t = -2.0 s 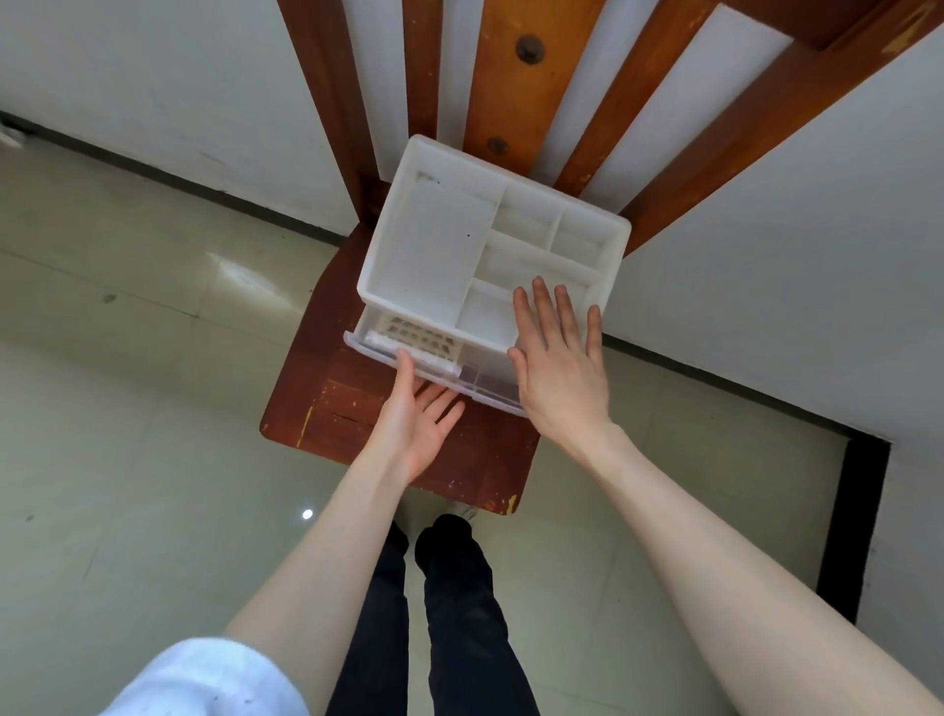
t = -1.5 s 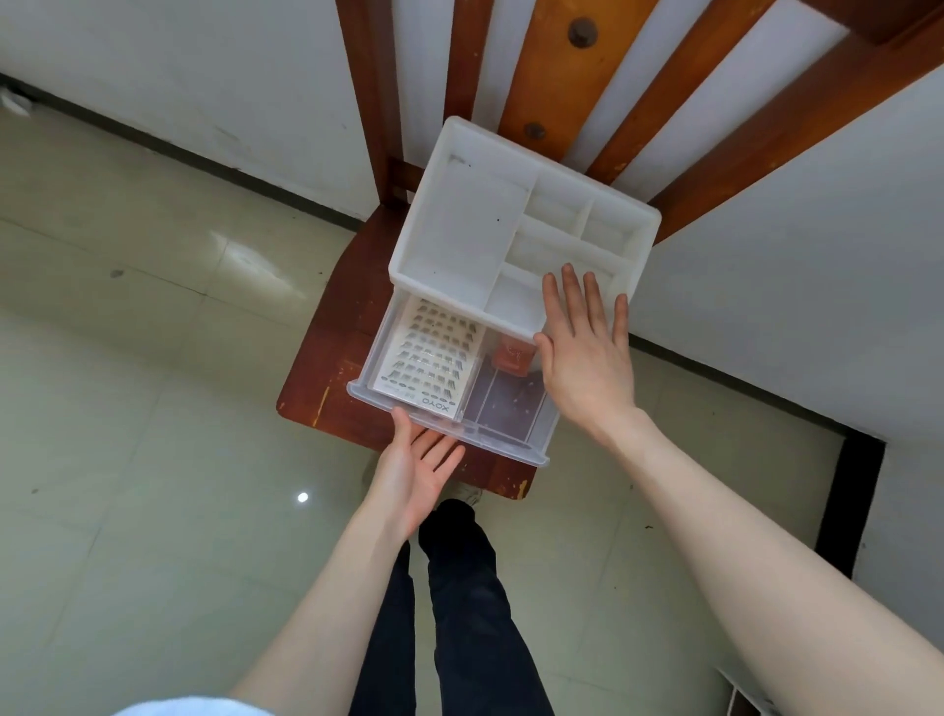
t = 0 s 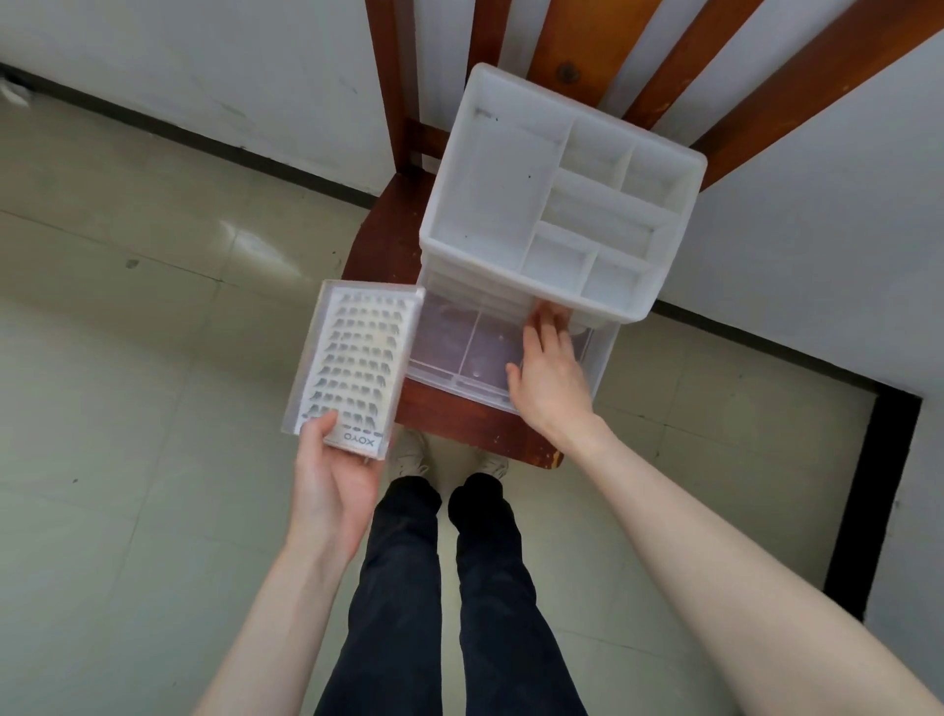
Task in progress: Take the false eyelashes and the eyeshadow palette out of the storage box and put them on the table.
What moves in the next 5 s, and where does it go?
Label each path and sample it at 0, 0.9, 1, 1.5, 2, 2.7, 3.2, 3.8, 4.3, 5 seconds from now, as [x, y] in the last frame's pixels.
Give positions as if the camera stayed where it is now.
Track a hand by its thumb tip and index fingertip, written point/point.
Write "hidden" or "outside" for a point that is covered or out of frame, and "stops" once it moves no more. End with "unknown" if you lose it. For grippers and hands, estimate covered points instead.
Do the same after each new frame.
clear false eyelash case: [356, 366] [358, 318] [368, 292] [373, 293] [403, 227] [528, 248] hidden hidden hidden hidden
small pink blush compact: [550, 313] [546, 386] [577, 403] [591, 410] [611, 341] [706, 398] outside hidden hidden hidden
translucent plastic drawer: [487, 351] [487, 351] [487, 351] [499, 342] [503, 302] [584, 326] [584, 326] hidden hidden hidden
left hand: [340, 408]/[348, 373] [351, 372]/[361, 346] [355, 355]/[366, 329] [363, 350]/[370, 327] [391, 291]/[395, 275] [444, 287]/[458, 264] outside unknown
right hand: [512, 358]/[530, 315] [551, 363]/[561, 363] [589, 383]/[590, 389] [585, 388]/[584, 389] [614, 320]/[600, 317] [708, 387]/[706, 378] outside outside outside unknown

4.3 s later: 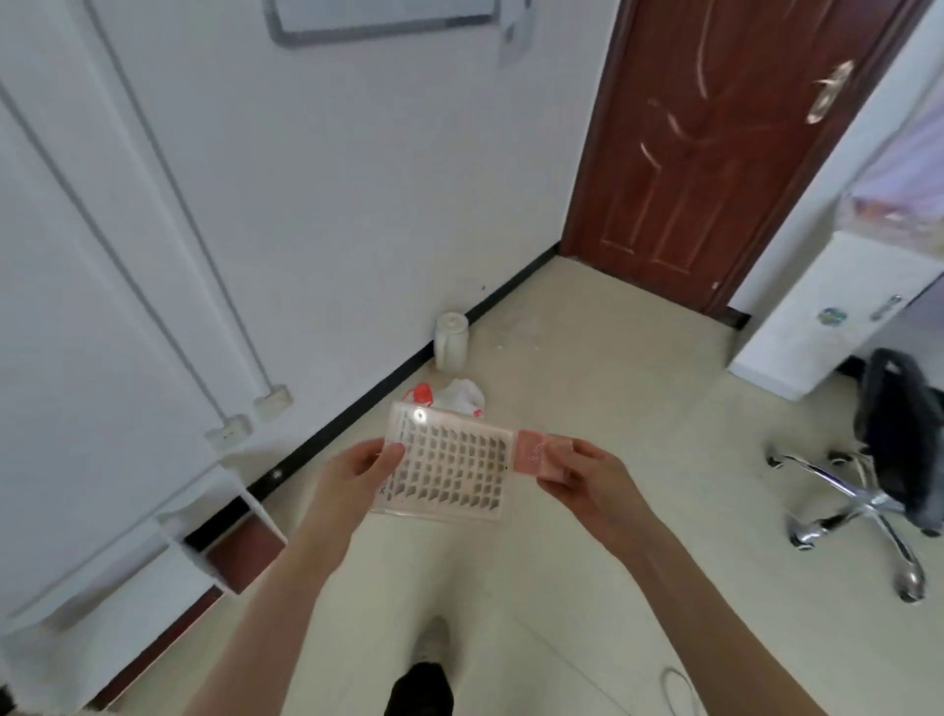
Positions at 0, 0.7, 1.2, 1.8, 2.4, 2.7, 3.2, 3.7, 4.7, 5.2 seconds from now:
clear false eyelash case: [445, 465] [676, 294] [784, 244] [839, 190] [870, 227] [882, 235] outside outside outside outside
small pink blush compact: [540, 455] [773, 274] [885, 225] [920, 172] outside outside outside outside outside [922, 208]
left hand: [400, 446]/[414, 448] [660, 261]/[665, 262] [777, 220]/[780, 219] [833, 169]/[835, 169] [877, 194]/[867, 199] [883, 204]/[880, 210] outside outside outside [900, 219]/[897, 227]
right hand: [545, 446]/[536, 441] [778, 290]/[773, 282] [891, 234]/[879, 237] [923, 183]/[919, 182] outside outside outside outside outside [936, 235]/[932, 237]

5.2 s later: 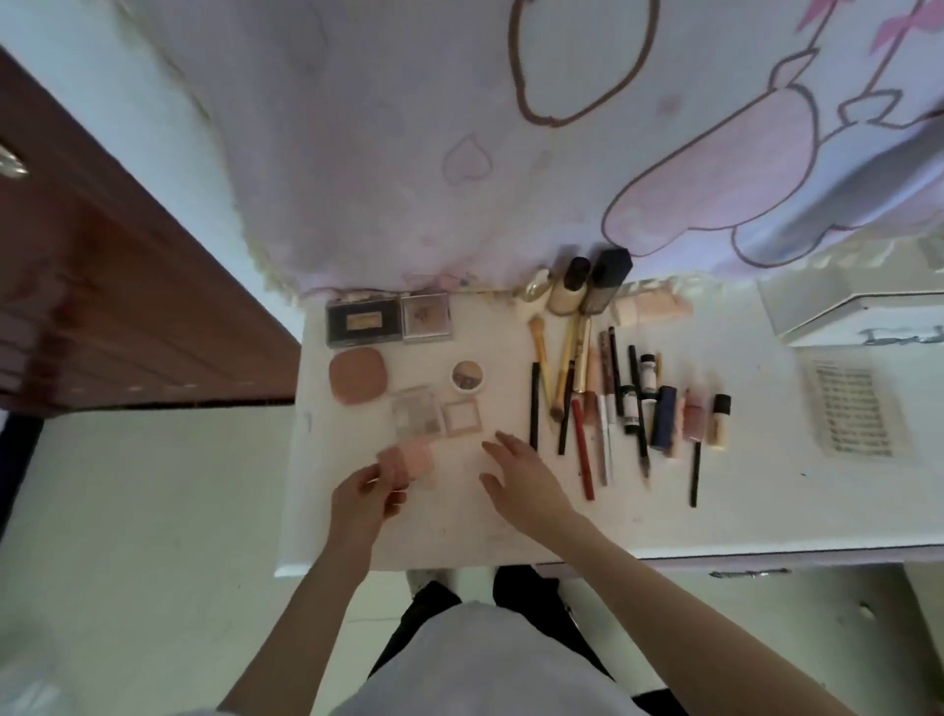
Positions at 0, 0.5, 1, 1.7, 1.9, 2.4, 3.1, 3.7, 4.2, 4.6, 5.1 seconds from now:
small pink blush compact: [404, 464] [320, 443] [319, 453] hidden hidden hidden hidden hidden hidden hidden hidden
left hand: [393, 461]/[401, 471] [324, 467]/[322, 466] [246, 554]/[213, 508] outside unknown
right hand: [482, 467]/[487, 432] [449, 508]/[477, 436] [344, 479]/[354, 407] outside unknown

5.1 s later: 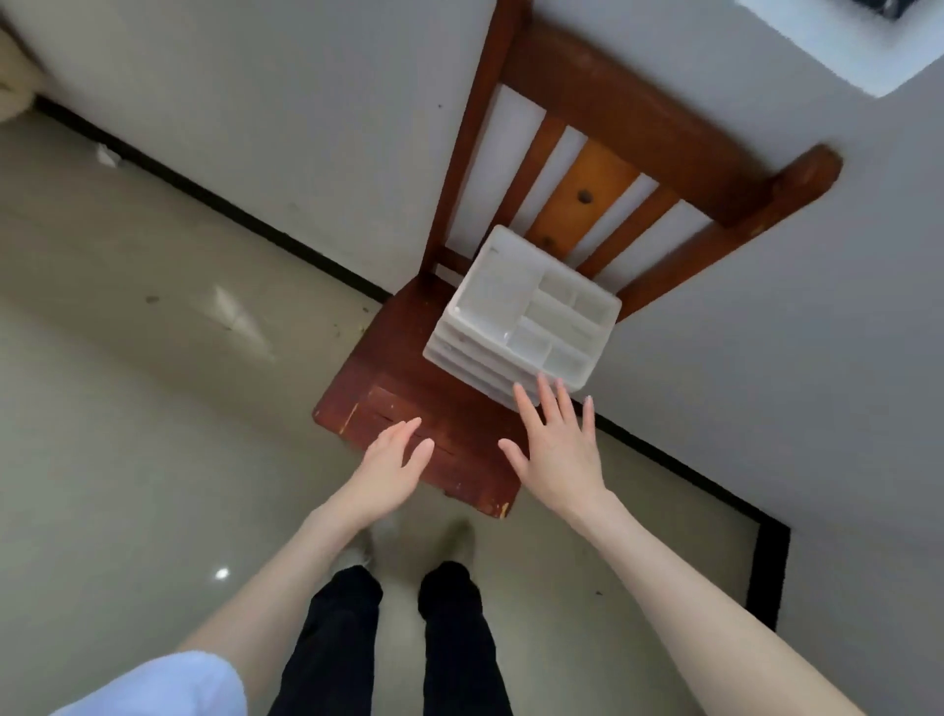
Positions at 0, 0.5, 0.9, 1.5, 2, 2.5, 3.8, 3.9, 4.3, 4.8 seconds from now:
translucent plastic drawer: [468, 376] [468, 380] [467, 375] [453, 386] [468, 410] stops
clear nine-pan eyeshadow palette: hidden hidden hidden [454, 350] [453, 364] [447, 377] [448, 391] [454, 392] [458, 404] [421, 409]
pink square makeup palette: hidden hidden hidden hidden [440, 380] hidden [424, 396] [428, 396] [437, 414] [434, 436]
tan four-pan makeup palette: hidden hidden hidden hidden hidden [502, 391] [502, 391] [502, 391] [502, 391] [485, 408]
left hand: [429, 439]/[419, 416] [460, 358]/[473, 362] [469, 353]/[482, 352] [449, 388]/[464, 390] [438, 414]/[452, 416] [432, 426]/[440, 423] [418, 419]/[422, 415] [412, 410]/[411, 409] [448, 398]/[434, 395] [414, 412]/[416, 407]
right hand: [501, 431]/[519, 374] [500, 361]/[492, 316] [501, 367]/[494, 321] [480, 390]/[450, 364] [456, 401]/[456, 361] [454, 395]/[457, 359] [442, 399]/[443, 397] [449, 402]/[446, 399] [478, 390]/[458, 407] [477, 419]/[485, 405]

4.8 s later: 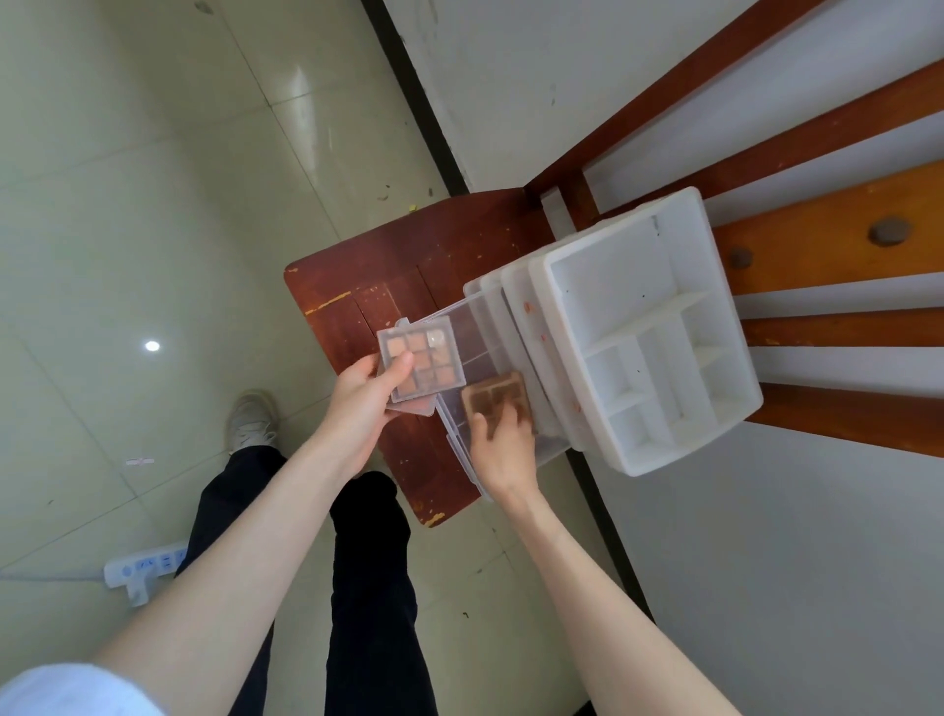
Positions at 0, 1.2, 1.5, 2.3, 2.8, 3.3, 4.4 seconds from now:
translucent plastic drawer: [475, 391] [475, 391] [499, 402] [490, 379] [490, 379] [490, 379] hidden
clear nine-pan eyeshadow palette: [420, 357] [436, 339] [444, 329] [455, 330] [113, 363] outside hidden
pink square makeup palette: [415, 402] [447, 383] [457, 373] [473, 378] [121, 463] outside hidden
tan four-pan makeup palette: [497, 404] [508, 475] [549, 489] [558, 489] [366, 407] hidden hidden
left hand: [410, 357]/[416, 349] [426, 343]/[444, 325] [433, 335]/[452, 324] [446, 336]/[474, 334] [62, 380]/[104, 364] outside unknown
right hand: [478, 412]/[498, 398] [500, 496]/[495, 490] [531, 501]/[508, 484] [539, 515]/[515, 493] [393, 425]/[390, 406] outside unknown

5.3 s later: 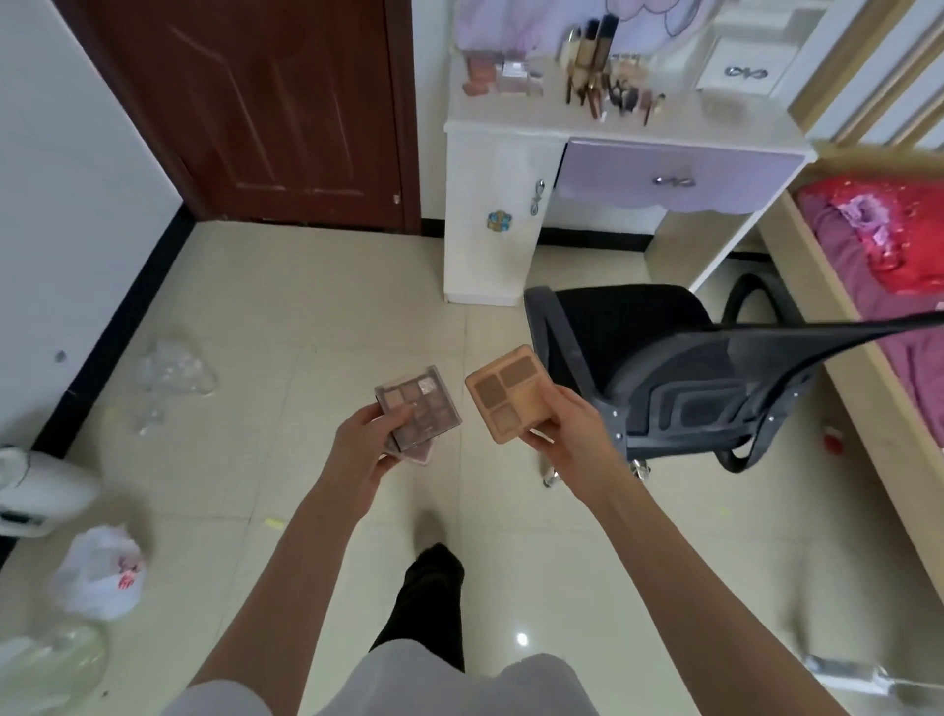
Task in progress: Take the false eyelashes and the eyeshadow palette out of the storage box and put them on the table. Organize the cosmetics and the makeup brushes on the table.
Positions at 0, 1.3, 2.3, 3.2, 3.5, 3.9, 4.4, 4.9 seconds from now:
clear nine-pan eyeshadow palette: [417, 407] [478, 91] [503, 106] [503, 106] [503, 106] [503, 106] hidden hidden
pink square makeup palette: [415, 447] [477, 99] [470, 103] [474, 102] [474, 102] hidden hidden hidden
tan four-pan makeup palette: [510, 394] [530, 86] [533, 116] [533, 109] [533, 107] [533, 107] hidden hidden
left hand: [409, 409]/[414, 402] [478, 79]/[473, 88] [464, 91]/[455, 98] [561, 76]/[551, 63] [608, 85]/[604, 69] [673, 106]/[674, 91] [694, 105]/[719, 88] [705, 121]/[713, 106]
right hand: [539, 383]/[522, 388] [541, 88]/[534, 89] [548, 114]/[548, 120] [587, 70]/[584, 64] [642, 82]/[640, 74] [710, 117]/[726, 106] [707, 116]/[741, 104] [703, 123]/[739, 98]

